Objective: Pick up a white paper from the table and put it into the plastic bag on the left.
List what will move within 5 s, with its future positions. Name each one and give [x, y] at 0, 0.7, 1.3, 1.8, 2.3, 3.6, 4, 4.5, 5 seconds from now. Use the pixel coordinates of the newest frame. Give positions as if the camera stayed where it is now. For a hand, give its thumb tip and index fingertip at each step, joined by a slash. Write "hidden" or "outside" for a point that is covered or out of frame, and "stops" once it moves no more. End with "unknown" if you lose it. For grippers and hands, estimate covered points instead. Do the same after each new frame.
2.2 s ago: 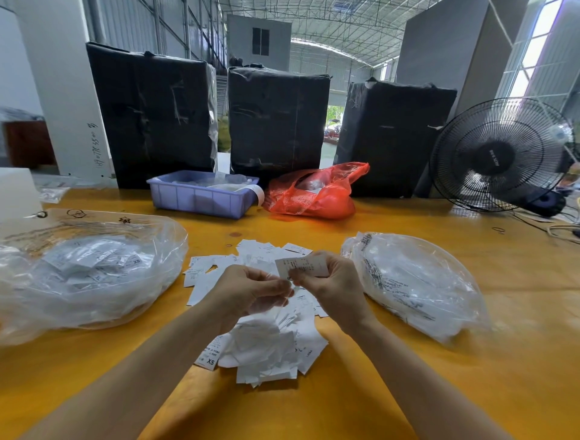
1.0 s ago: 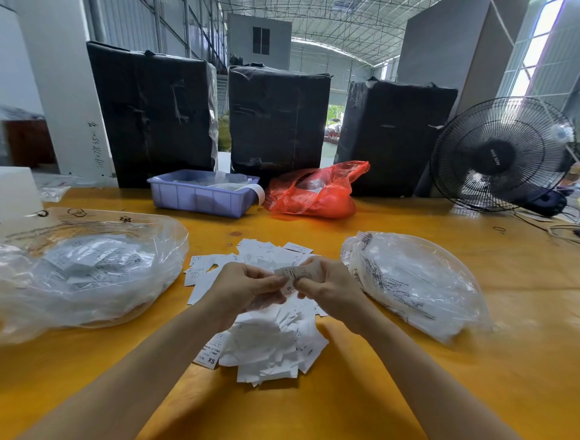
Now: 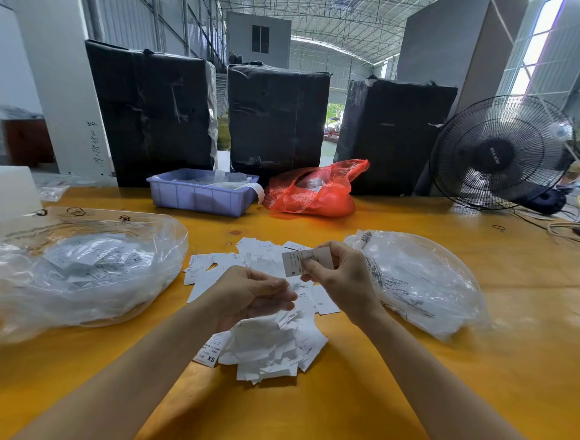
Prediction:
white printed paper tag: [306, 261] [302, 267] [296, 281] [277, 296] [273, 286] hidden hidden hidden hidden
small clear plastic sleeve: [286, 289] [286, 287] [285, 291] [277, 296] [273, 286] hidden hidden hidden hidden
small clear plastic sleeve: hidden hidden hidden hidden hidden [353, 228] [272, 276] [279, 284] [279, 276]
left hand: [286, 286]/[291, 290] [285, 286]/[290, 290] [287, 284]/[289, 289] [283, 270]/[285, 289] [275, 252]/[281, 272] [202, 219]/[192, 211] [278, 260]/[284, 272] [281, 273]/[280, 265] [284, 266]/[285, 269]
right hand: [304, 260]/[308, 258] [300, 265]/[304, 261] [292, 285]/[297, 280] [290, 283]/[278, 293] [290, 276]/[285, 270] [342, 239]/[343, 245] [273, 264]/[276, 297] [286, 251]/[263, 295] [279, 266]/[276, 279]

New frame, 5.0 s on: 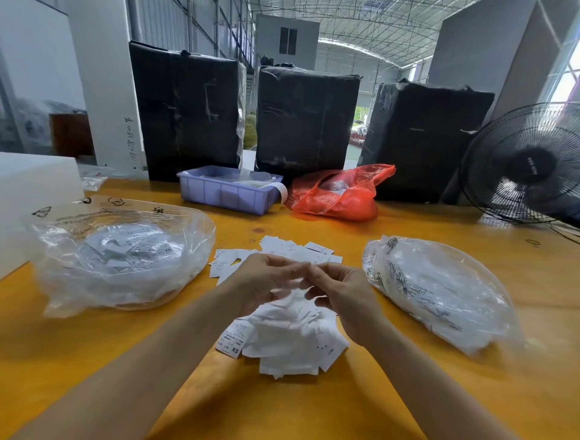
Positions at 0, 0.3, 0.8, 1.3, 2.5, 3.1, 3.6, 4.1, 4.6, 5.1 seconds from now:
white printed paper tag: [235, 339] [235, 339] [239, 331] [326, 265] [319, 275] [319, 293] [306, 291] [337, 264] [321, 293] [329, 280]
small clear plastic sleeve: [304, 275] [260, 244] [268, 251] [293, 262] [304, 267] [300, 284] [291, 251] [309, 266] [306, 275] [306, 273]
left hand: [310, 265]/[310, 269] [270, 241]/[264, 242] [274, 247]/[269, 247] [292, 253]/[293, 258] [308, 254]/[309, 267] [302, 300]/[305, 257] [291, 238]/[297, 243] [307, 263]/[309, 260] [308, 273]/[298, 254] [312, 275]/[299, 249]
right hand: [304, 266]/[301, 278] [254, 319]/[243, 303] [240, 323]/[229, 309] [321, 254]/[319, 250] [312, 261]/[309, 257] [306, 278]/[306, 283] [297, 278]/[297, 281] [330, 248]/[330, 249] [310, 281]/[310, 285] [318, 268]/[320, 272]

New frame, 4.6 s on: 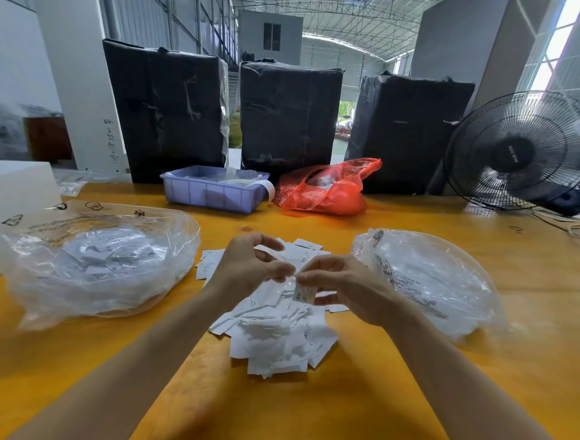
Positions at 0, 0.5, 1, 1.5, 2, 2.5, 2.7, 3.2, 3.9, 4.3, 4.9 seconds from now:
white printed paper tag: [306, 289] [315, 276] [297, 280] [334, 258] [317, 272] [315, 276] [315, 283] [316, 289] [300, 279] [284, 294] [319, 245]
small clear plastic sleeve: [292, 272] [292, 270] [283, 253] [289, 261] [300, 280] [301, 288] [299, 285] [299, 277] [296, 274] [287, 278] [292, 269]
left hand: [294, 270]/[283, 251] [298, 272]/[285, 247] [282, 244]/[282, 247] [286, 257]/[285, 256] [302, 282]/[297, 273] [303, 294]/[303, 284] [300, 292]/[299, 280] [295, 271]/[298, 270] [294, 263]/[298, 265] [287, 261]/[288, 266] [291, 266]/[284, 256]
right hand: [295, 278]/[296, 282] [304, 264]/[306, 268] [288, 264]/[290, 265] [329, 238]/[328, 242] [308, 256]/[307, 256] [304, 265]/[302, 263] [300, 270]/[299, 267] [298, 286]/[307, 276] [299, 269]/[310, 245] [287, 284]/[293, 274] [327, 243]/[330, 243]

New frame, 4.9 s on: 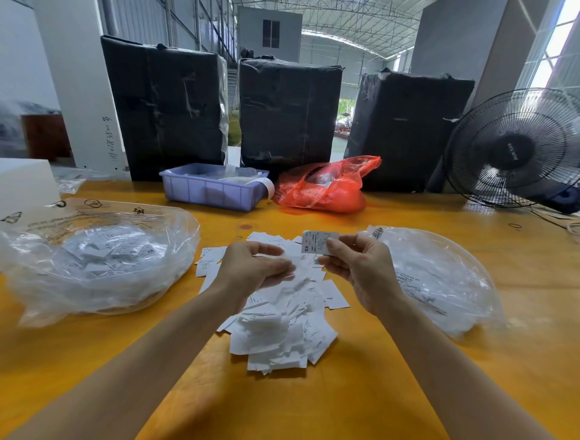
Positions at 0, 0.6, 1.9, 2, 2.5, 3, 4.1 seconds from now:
white printed paper tag: [319, 242] [312, 252] [308, 262] [310, 260] [310, 262] [304, 273] [291, 282]
small clear plastic sleeve: [292, 266] [295, 268] [291, 267] [293, 267] [294, 266] [294, 273] [291, 282]
right hand: [327, 240]/[329, 240] [317, 252]/[323, 251] [310, 265]/[318, 263] [312, 264]/[320, 260] [312, 267]/[319, 262] [308, 277]/[316, 270] [297, 263]/[301, 269]

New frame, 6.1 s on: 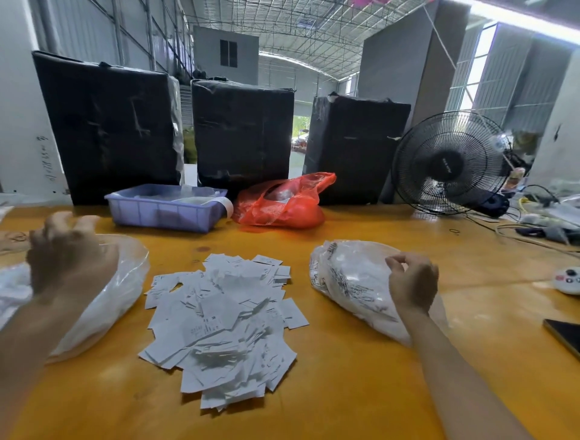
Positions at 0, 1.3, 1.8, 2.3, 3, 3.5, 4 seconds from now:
white printed paper tag: hidden hidden hidden hidden [265, 258] [258, 255] [244, 275]
small clear plastic sleeve: hidden [245, 294] [211, 269] [191, 277] [221, 277] [227, 281] [228, 283]
left hand: [112, 244]/[93, 228] [246, 284]/[242, 289] [211, 259]/[217, 263] [203, 280]/[184, 265] [221, 286]/[222, 274] [229, 284]/[227, 280] [226, 286]/[225, 281]
right hand: [393, 262]/[395, 262] [246, 293]/[247, 293] [245, 289]/[242, 287] [199, 332]/[192, 302] [260, 257]/[262, 250] [256, 252]/[257, 249] [240, 275]/[241, 273]

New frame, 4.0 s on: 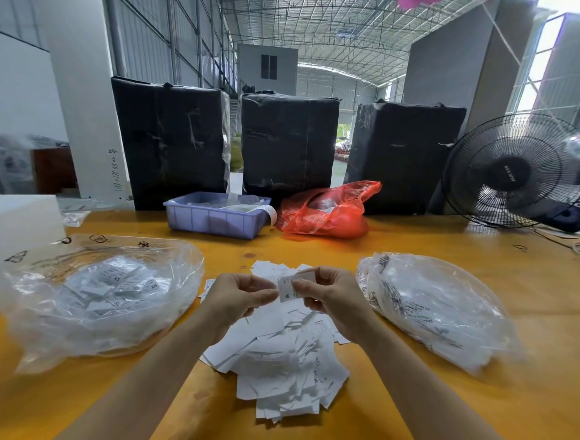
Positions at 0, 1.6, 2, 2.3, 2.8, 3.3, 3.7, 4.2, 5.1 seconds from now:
white printed paper tag: [295, 285] [222, 261] hidden hidden hidden hidden hidden hidden hidden
small clear plastic sleeve: [280, 291] [222, 261] hidden hidden hidden hidden hidden hidden hidden
small clear plastic sleeve: hidden hidden hidden hidden [341, 265] [305, 286] [308, 298] [294, 297] [266, 285]
left hand: [278, 295]/[277, 289] [222, 258]/[216, 265] unknown
right hand: [292, 285]/[292, 282] [367, 248]/[362, 245] unknown

